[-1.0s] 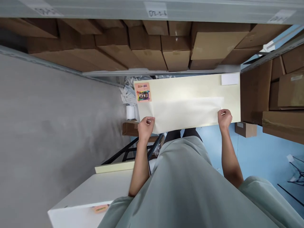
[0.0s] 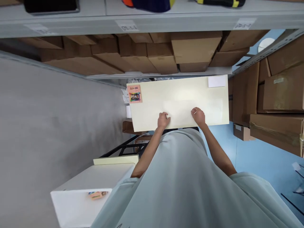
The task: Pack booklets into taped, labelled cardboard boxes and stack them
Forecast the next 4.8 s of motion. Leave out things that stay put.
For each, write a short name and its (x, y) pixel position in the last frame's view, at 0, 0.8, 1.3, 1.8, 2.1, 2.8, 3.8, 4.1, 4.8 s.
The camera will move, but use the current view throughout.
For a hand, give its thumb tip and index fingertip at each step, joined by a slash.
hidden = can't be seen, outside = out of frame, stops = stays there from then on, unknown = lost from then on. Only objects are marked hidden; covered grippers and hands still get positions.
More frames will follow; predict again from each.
pink booklet: (135, 94) (135, 95) (135, 95) (181, 101) (207, 112) (210, 111) (205, 110) (198, 110) (196, 111)
long translucent foam sheet: (181, 113) (169, 113) (169, 113) (169, 113) (169, 113) (169, 113) (170, 113) (166, 114) (165, 114)
left hand: (169, 118)/(168, 115) (128, 105)/(128, 101) (127, 99)/(129, 99) (175, 105)/(176, 105) (201, 118)/(202, 118) (204, 116)/(204, 117) (203, 110)/(203, 112) (192, 110)/(191, 111) (188, 112)/(189, 110)
right hand: (193, 111)/(192, 111) (138, 107)/(140, 100) (139, 109)/(142, 100) (184, 102)/(185, 102) (213, 113)/(211, 114) (218, 112)/(217, 112) (205, 112)/(205, 113) (200, 113)/(198, 113) (198, 114)/(198, 107)

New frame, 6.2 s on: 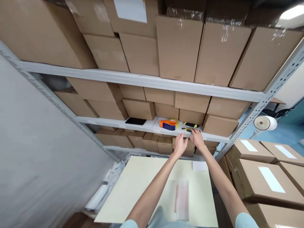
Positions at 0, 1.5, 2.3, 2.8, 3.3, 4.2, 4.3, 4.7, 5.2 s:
yellow and black utility knife: (189, 130) (188, 188) (182, 190) (181, 189) (182, 194) (181, 224) (180, 227) (189, 200) (189, 133)
left hand: (186, 139)/(187, 134) (181, 190)/(180, 194) (175, 187)/(175, 184) (176, 181)/(174, 184) (176, 181)/(174, 184) (178, 180)/(175, 183) (178, 180)/(175, 183) (175, 181)/(177, 181) (186, 140)/(188, 140)
right hand: (190, 136)/(191, 130) (186, 191)/(189, 188) (181, 195)/(183, 190) (180, 193)/(182, 189) (181, 199)/(182, 192) outside/(184, 224) outside (190, 205)/(191, 200) (192, 136)/(192, 133)

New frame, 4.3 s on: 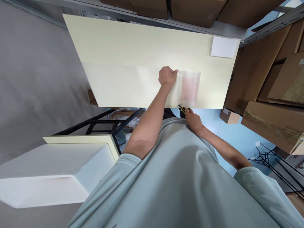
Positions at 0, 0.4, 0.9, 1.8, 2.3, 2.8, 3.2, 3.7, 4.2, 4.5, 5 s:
pink booklet: (190, 89) (190, 89) (190, 89) (190, 89) (190, 89) (196, 89) (196, 89) (195, 88) (192, 89) (192, 90) (198, 95)
small translucent foam wrap piece: (191, 88) (191, 88) (191, 88) (191, 88) (201, 89) (197, 88) (196, 88) (194, 87) (191, 89) (192, 90) (197, 94)
yellow and black utility knife: (182, 110) (195, 96) hidden hidden hidden hidden hidden hidden hidden hidden hidden
right hand: (188, 116)/(186, 111) (197, 102)/(199, 97) unknown

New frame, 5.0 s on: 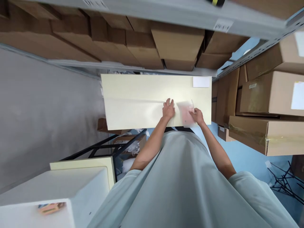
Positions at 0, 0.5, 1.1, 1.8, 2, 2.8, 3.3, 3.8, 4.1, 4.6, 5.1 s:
pink booklet: (187, 115) (183, 108) (126, 102) (95, 112) (90, 107) (86, 101) (93, 102) (107, 99) (113, 91) (105, 89) (109, 93)
long translucent foam sheet: (139, 114) (128, 118) stops
small translucent foam wrap piece: (187, 114) (182, 109) (116, 102) (81, 114) (76, 109) (75, 102) (87, 103) (104, 99) (112, 91) (104, 89) (109, 93)
left hand: (174, 109)/(174, 100) (174, 105)/(175, 104) (116, 105)/(127, 105) (72, 111)/(82, 103) (62, 113)/(73, 108) (33, 106)/(53, 101) (43, 97)/(72, 110) (89, 106)/(92, 100) (99, 98)/(100, 92) (90, 103)/(90, 97) outside
right hand: (190, 111)/(194, 113) (187, 104)/(188, 101) (117, 108)/(127, 103) (77, 117)/(96, 116) (70, 114)/(91, 110) (68, 102)/(86, 100) (69, 103)/(97, 111) (96, 103)/(105, 99) (107, 93)/(112, 92) (96, 92)/(103, 92) (17, 158)/(34, 147)

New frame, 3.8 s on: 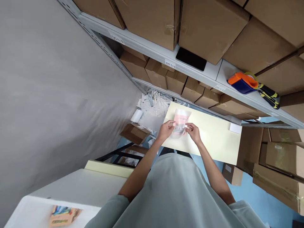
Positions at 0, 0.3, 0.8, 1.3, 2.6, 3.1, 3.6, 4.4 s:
pink booklet: (180, 123) (176, 116) (176, 114) stops
small translucent foam wrap piece: (180, 123) (176, 116) (176, 114) stops
left hand: (174, 126)/(176, 123) (169, 119)/(172, 115) (169, 122)/(171, 118) (145, 181)/(148, 178) unknown
right hand: (185, 127)/(185, 125) (178, 118)/(179, 117) (179, 118)/(179, 117) (171, 159)/(170, 152) outside outside outside unknown

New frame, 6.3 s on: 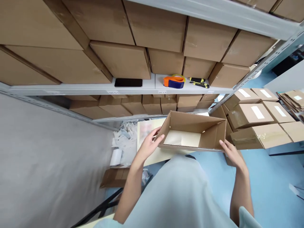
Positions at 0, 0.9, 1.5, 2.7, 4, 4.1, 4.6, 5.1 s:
brown cardboard box: (191, 132) (197, 120) (196, 122) (195, 122) (190, 121) (189, 122) (185, 123) (190, 121)
left hand: (164, 136)/(163, 128) (169, 133)/(163, 127) (175, 136)/(169, 126) (178, 124)/(176, 119) (174, 123)/(173, 122) (174, 123)/(172, 122) (173, 123)/(172, 123) (175, 123)/(172, 122)

